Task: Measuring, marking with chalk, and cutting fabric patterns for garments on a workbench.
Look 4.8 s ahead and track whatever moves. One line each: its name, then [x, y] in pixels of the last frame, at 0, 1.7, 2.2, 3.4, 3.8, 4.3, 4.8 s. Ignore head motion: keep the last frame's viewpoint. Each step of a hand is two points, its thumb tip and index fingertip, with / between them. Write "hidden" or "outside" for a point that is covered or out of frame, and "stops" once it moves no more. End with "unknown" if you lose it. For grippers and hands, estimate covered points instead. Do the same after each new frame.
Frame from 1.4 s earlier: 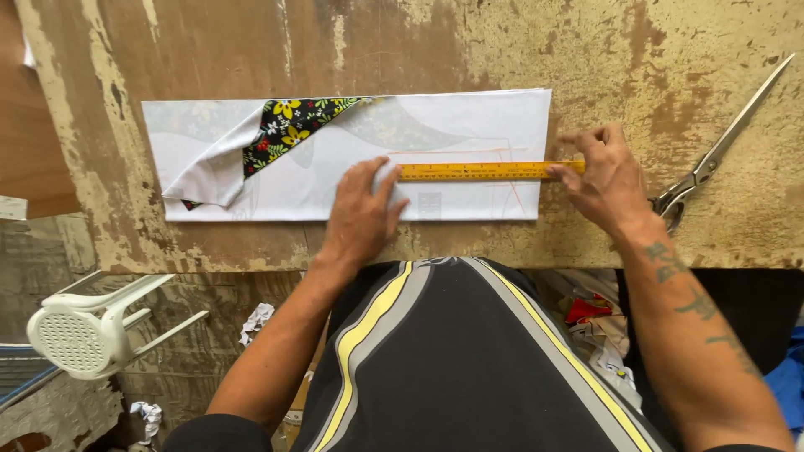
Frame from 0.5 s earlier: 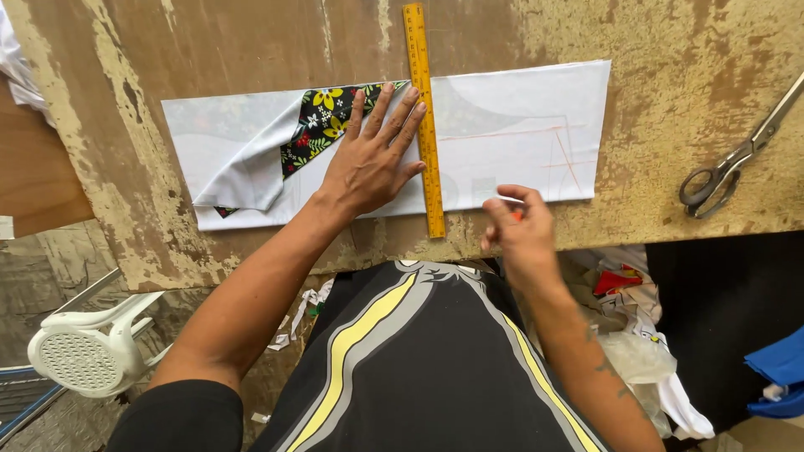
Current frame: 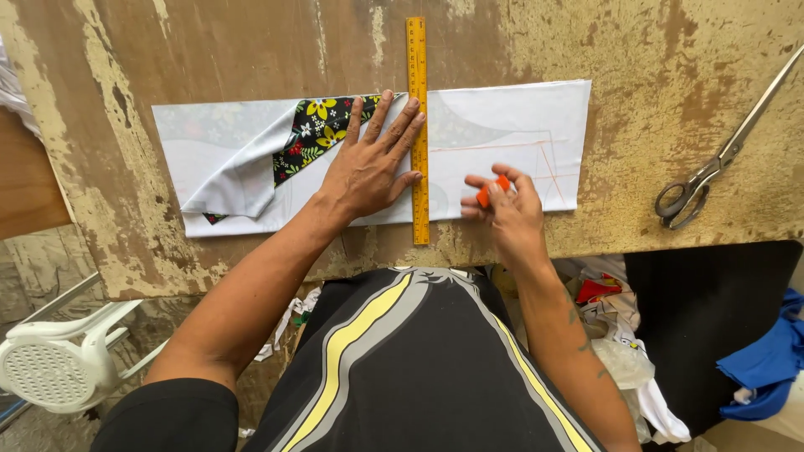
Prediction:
yellow ruler: [418, 131] hidden outside stops
orange tailor's chalk: [492, 191] [501, 269] [572, 173] [533, 149] [537, 149] [505, 146] [460, 115]
right hand: [495, 182]/[496, 170] [511, 260]/[512, 261] [576, 173]/[574, 164] [536, 156]/[537, 142] [540, 154]/[541, 142] [508, 143]/[516, 138] [453, 110]/[466, 108]

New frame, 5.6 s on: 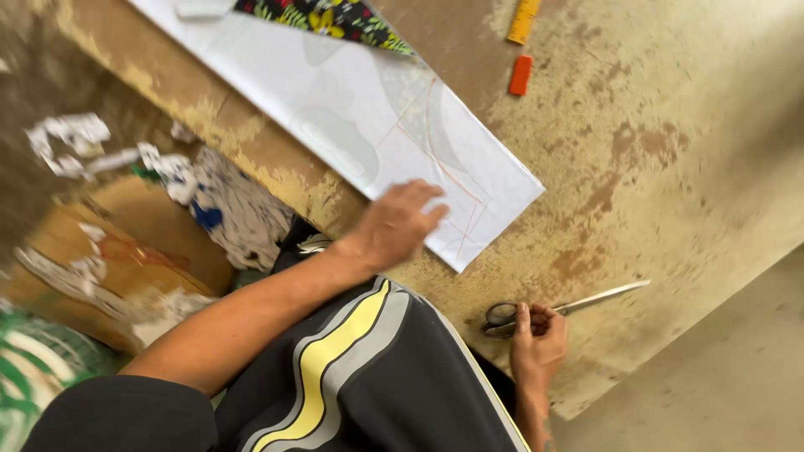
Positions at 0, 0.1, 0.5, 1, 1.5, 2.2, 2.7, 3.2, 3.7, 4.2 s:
large metal scissors: [559, 310] [555, 313] [545, 315] [392, 338] [363, 326] [366, 318] [360, 310] [358, 293] [355, 267] [371, 241]
left hand: [437, 227]/[446, 212] [407, 212]/[418, 199] [392, 178]/[410, 168] [404, 147]/[424, 123] [422, 206]/[459, 188] [424, 206]/[458, 188] [429, 208]/[461, 187] [431, 208]/[461, 185] [435, 202]/[464, 182] [441, 195]/[467, 179]
right hand: [525, 303]/[543, 303] [508, 316]/[539, 310] [507, 317]/[540, 325] [362, 353]/[387, 342] [319, 354]/[366, 333] [321, 343]/[366, 325] [305, 326]/[363, 319] [306, 309]/[360, 305] [301, 255]/[354, 277] [324, 214]/[362, 249]

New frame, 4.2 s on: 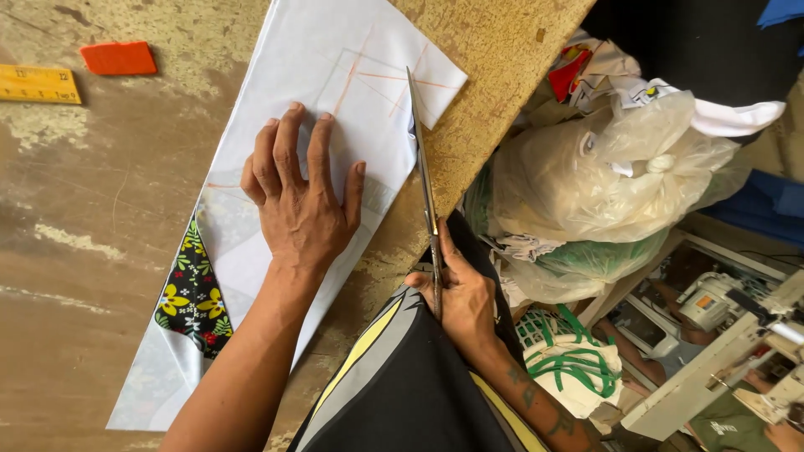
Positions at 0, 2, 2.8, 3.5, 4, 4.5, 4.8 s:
large metal scissors: [431, 220] hidden [483, 110] [454, 104] [473, 80] outside outside
left hand: [358, 159]/[326, 119] [397, 175]/[377, 166] [433, 185]/[393, 182] [431, 188]/[392, 182] [432, 187]/[397, 171] [426, 190]/[405, 167] [424, 189]/[406, 166]

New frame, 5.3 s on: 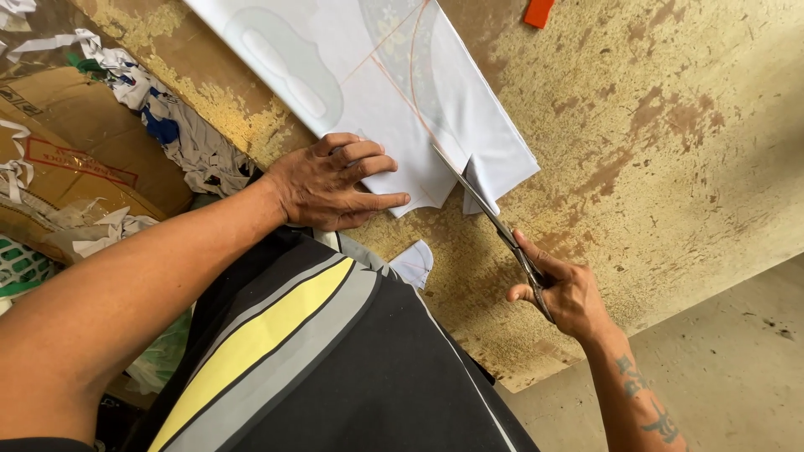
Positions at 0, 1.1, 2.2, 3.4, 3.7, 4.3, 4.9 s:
large metal scissors: [506, 236] [503, 232] [458, 211] [403, 181] [385, 165] [362, 129] [345, 102]
left hand: [378, 205]/[408, 195] [376, 206]/[408, 196] [376, 204]/[404, 192] [347, 73]/[363, 58] [335, 73]/[356, 45] [340, 12]/outside [333, 3]/outside
right hand: [509, 297]/[516, 237] [504, 296]/[515, 234] [446, 285]/[471, 229] [356, 250]/[411, 207] [326, 225]/[388, 192] [286, 189]/[359, 171] [263, 142]/[339, 140]

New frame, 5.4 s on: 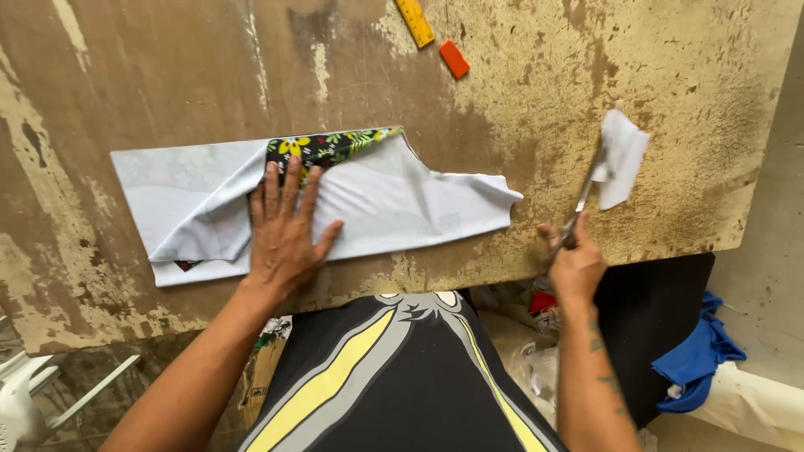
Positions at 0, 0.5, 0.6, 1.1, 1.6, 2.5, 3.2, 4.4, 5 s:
large metal scissors: [579, 207] [593, 201] [593, 201] [593, 201] [593, 201] [580, 206] [537, 159] [534, 157] [525, 160]
folded white and floral fabric: [320, 207] [218, 195] [212, 202] [233, 199] [396, 196] stops
large curved white fabric offcut: [621, 157] [632, 176] stops
left hand: [343, 218]/[322, 167] [289, 199]/[278, 169] [307, 195]/[302, 170] [327, 188]/[324, 162] [318, 176]/[311, 146] [416, 210]/[396, 200] [442, 194]/[369, 190] stops
right hand: [531, 229]/[573, 209] [439, 209]/[451, 176] [417, 218]/[433, 192] [412, 232]/[435, 198] [470, 216]/[494, 192] [628, 248]/[600, 201] [603, 179]/[559, 144] [590, 187]/[552, 142] [582, 193]/[541, 144]

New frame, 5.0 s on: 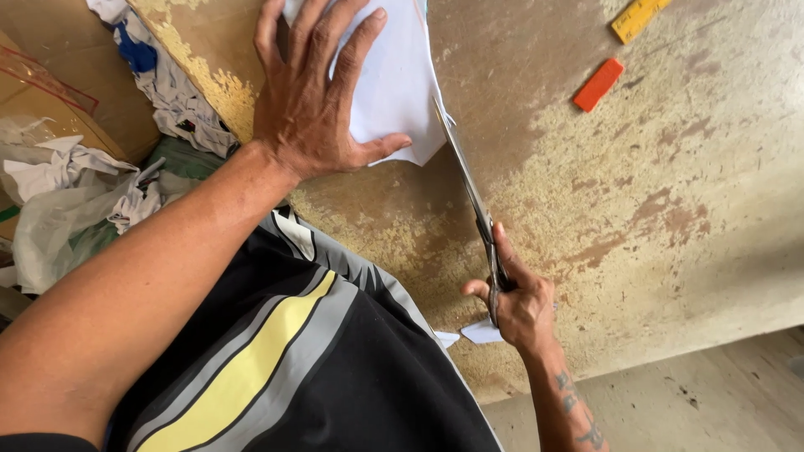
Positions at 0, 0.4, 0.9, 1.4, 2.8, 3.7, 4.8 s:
large metal scissors: [484, 226] [482, 224] [476, 222] [465, 211] [552, 306] [485, 329] [486, 312]
left hand: [418, 139]/[381, 22] [417, 141]/[381, 17] [418, 141]/[384, 16] [420, 140]/[384, 17] [398, 170]/[407, 85] [403, 175]/[427, 160] [413, 181]/[412, 125]
right hand: [465, 297]/[501, 231] [463, 292]/[497, 232] [452, 284]/[492, 223] [429, 271]/[481, 213] [478, 310]/[540, 309] [445, 357]/[486, 323] [481, 369]/[488, 306]

